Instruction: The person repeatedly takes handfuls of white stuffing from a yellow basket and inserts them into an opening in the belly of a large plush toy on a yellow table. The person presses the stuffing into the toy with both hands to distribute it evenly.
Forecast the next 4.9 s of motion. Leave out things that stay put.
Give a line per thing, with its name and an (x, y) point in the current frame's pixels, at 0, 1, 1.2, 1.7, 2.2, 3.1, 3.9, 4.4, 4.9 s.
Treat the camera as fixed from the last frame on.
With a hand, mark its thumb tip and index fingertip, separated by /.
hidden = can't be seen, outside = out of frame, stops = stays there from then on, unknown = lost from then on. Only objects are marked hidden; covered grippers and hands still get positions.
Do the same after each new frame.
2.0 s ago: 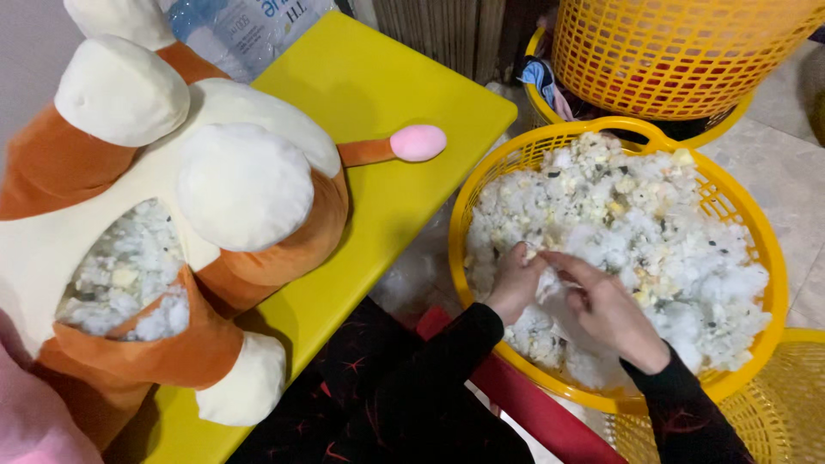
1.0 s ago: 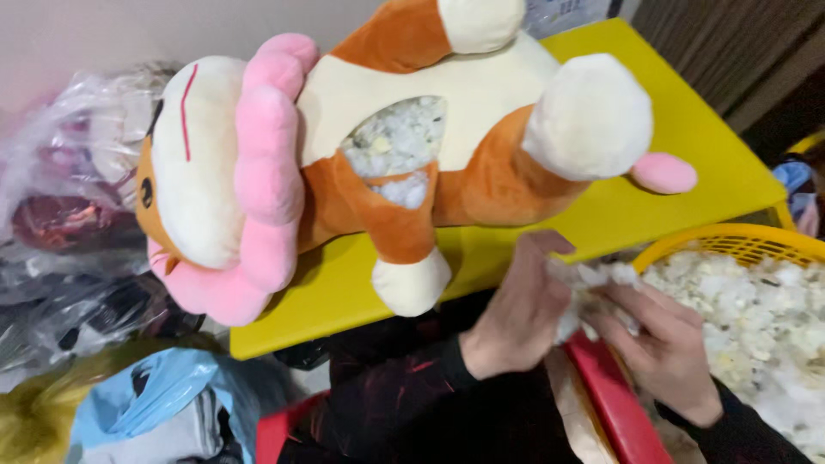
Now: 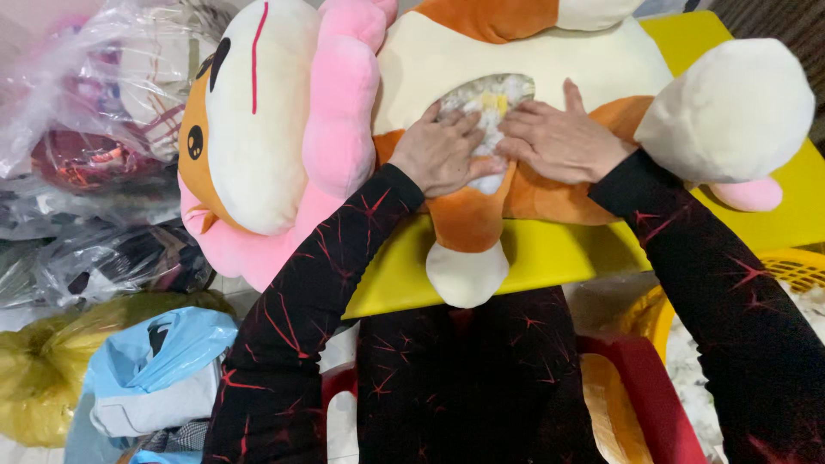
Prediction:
handful of white stuffing: hidden hidden hidden hidden hidden hidden (806, 395) (553, 213) (493, 96)
left hand: (499, 169)/(474, 138) (477, 160)/(479, 124) (469, 140)/(453, 110) (467, 143)/(470, 114) (733, 352)/(774, 343) (759, 458)/(772, 441) (772, 379)/(761, 345) (518, 221)/(537, 192) (464, 153)/(483, 118)
right hand: (503, 146)/(501, 118) (520, 208)/(487, 119) (526, 192)/(536, 141) (533, 190)/(541, 136) outside outside outside (598, 235)/(584, 213) (501, 126)/(493, 102)

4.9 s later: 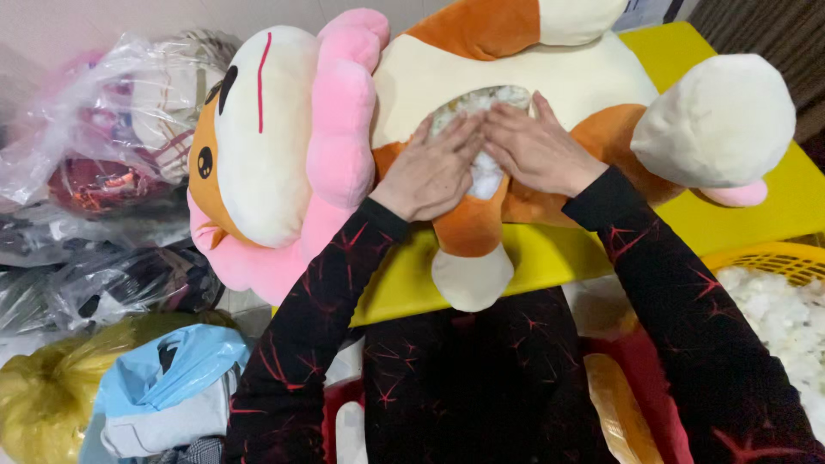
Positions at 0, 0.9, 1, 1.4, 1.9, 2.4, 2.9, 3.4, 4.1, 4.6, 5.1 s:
handful of white stuffing: hidden hidden hidden hidden hidden (823, 374) (674, 314) (464, 125) (463, 144) hidden hidden
left hand: (462, 182)/(477, 149) (543, 235)/(547, 200) (635, 300)/(647, 269) (770, 444)/(797, 421) (753, 429)/(766, 408) (787, 394)/(764, 352) (641, 310)/(680, 285) (433, 154)/(445, 115) (460, 176)/(451, 155) (528, 216)/(544, 194) (740, 433)/(766, 417)
right hand: (494, 155)/(485, 133) (775, 343)/(766, 303) outside (768, 415)/(798, 391) (802, 350)/outside (821, 395)/outside (677, 321)/(687, 293) (500, 130)/(479, 102) (464, 164)/(478, 159) (656, 350)/(635, 296) (761, 395)/(779, 353)

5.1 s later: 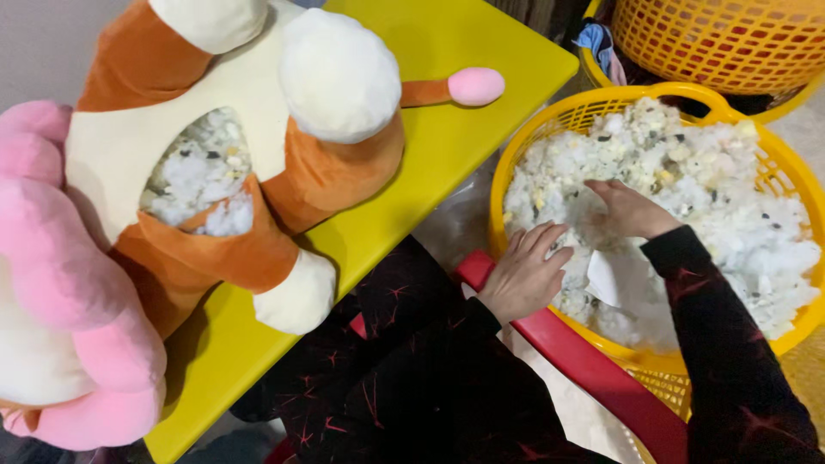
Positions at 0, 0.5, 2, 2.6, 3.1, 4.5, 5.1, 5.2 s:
handful of white stuffing: hidden (542, 165) (239, 199) (157, 160) (206, 155) (174, 165) hidden hidden
left hand: (560, 276)/(569, 252) (553, 267)/(556, 241) (245, 209)/(252, 189) (163, 208)/(98, 162) (234, 194)/(204, 178) (180, 207)/(169, 193) (265, 179)/(257, 166) (258, 176)/(235, 149)
right hand: (591, 221)/(589, 179) (545, 162)/(542, 154) (269, 221)/(233, 185) (216, 147)/(163, 113) (244, 197)/(224, 169) (209, 173)/(169, 140) (470, 207)/(434, 174) (556, 186)/(535, 148)

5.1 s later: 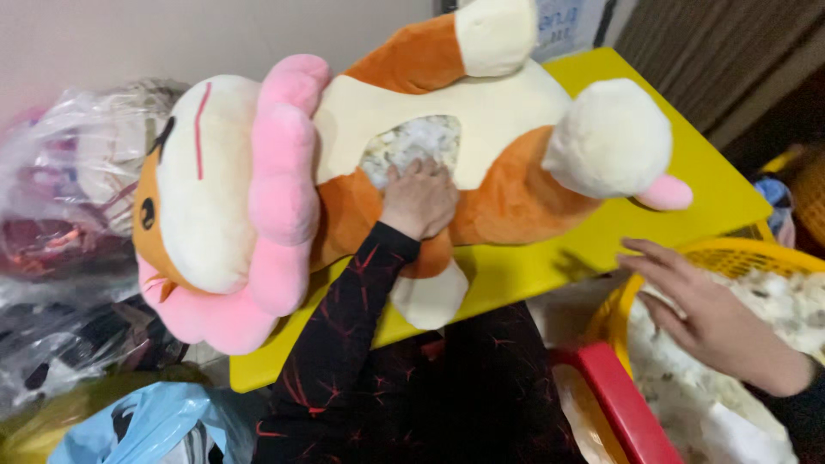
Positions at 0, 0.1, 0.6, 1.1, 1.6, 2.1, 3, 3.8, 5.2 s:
handful of white stuffing: hidden hidden hidden (710, 341) (747, 350) (681, 354) (394, 139) hidden hidden
left hand: (449, 194)/(442, 180) (453, 190)/(445, 161) (722, 410)/(740, 373) (692, 409)/(701, 376) (704, 415)/(703, 358) (654, 311)/(689, 320) (376, 173)/(377, 135) (384, 142)/(362, 117) (347, 127)/(326, 71)
right hand: (641, 305)/(620, 261) (734, 328)/(726, 282) (753, 374)/(765, 342) (690, 346)/(698, 334) (781, 348)/(779, 345) (708, 358)/(704, 344) (411, 155)/(403, 148) (416, 146)/(406, 92) (406, 144)/(384, 95)

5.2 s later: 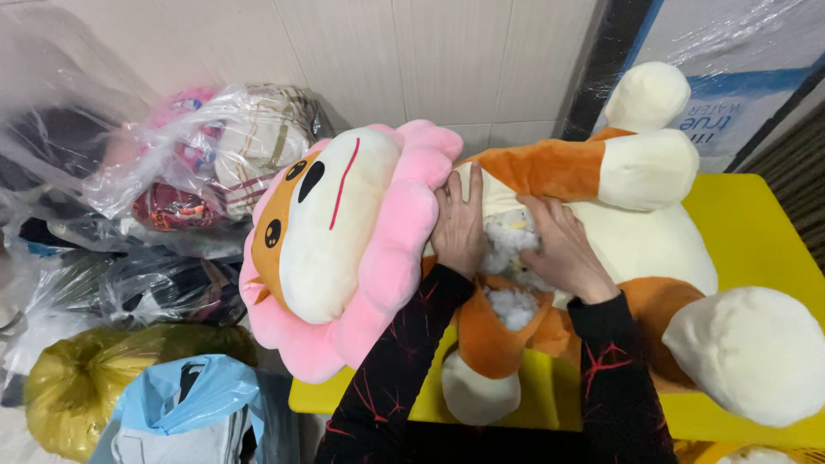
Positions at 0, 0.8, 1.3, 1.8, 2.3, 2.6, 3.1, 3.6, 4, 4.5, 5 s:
plush lion toy with pink mane: (505, 235) (515, 237) (525, 234) (511, 223) stops
handful of white stuffing: hidden hidden hidden hidden hidden hidden outside outside outside (538, 232) (525, 228)
left hand: (472, 213)/(472, 159) (481, 199)/(482, 161) (535, 262)/(551, 213) (535, 274)/(546, 233) (572, 282)/(566, 239) (654, 437)/(671, 419) outside outside outside (527, 253)/(538, 216) (477, 282)/(524, 241)
right hand: (529, 251)/(524, 199) (536, 267)/(554, 204) (587, 263)/(598, 205) (601, 262)/(604, 225) outside/(750, 454) outside outside outside outside (551, 243)/(553, 222) (554, 295)/(533, 241)

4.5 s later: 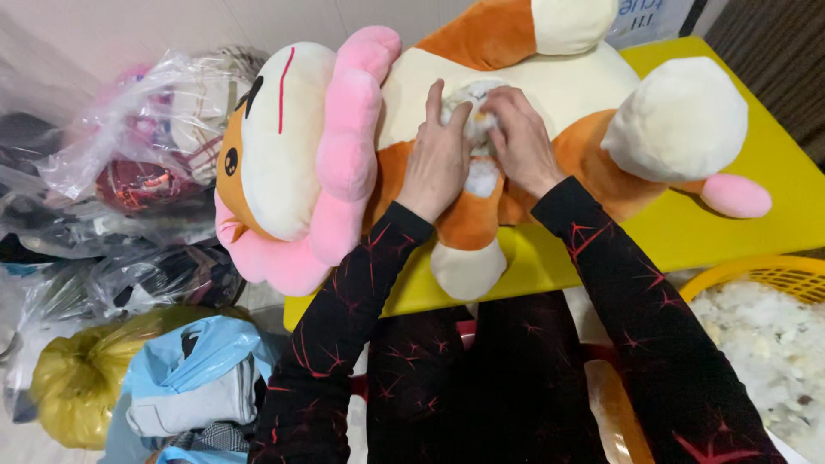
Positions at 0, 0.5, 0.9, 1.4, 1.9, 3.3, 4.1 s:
handful of white stuffing: hidden hidden hidden hidden (772, 398) (519, 163) (467, 123)
left hand: (469, 138)/(471, 98) (437, 187)/(469, 133) (439, 202)/(447, 177) (463, 227)/(477, 186) (714, 426)/(733, 411) (490, 178)/(502, 155) (462, 155)/(455, 116)
right hand: (493, 130)/(490, 108) (509, 187)/(482, 139) (518, 172)/(520, 171) (583, 269)/(564, 223) (785, 412)/(778, 388) (521, 177)/(523, 147) (474, 125)/(481, 110)

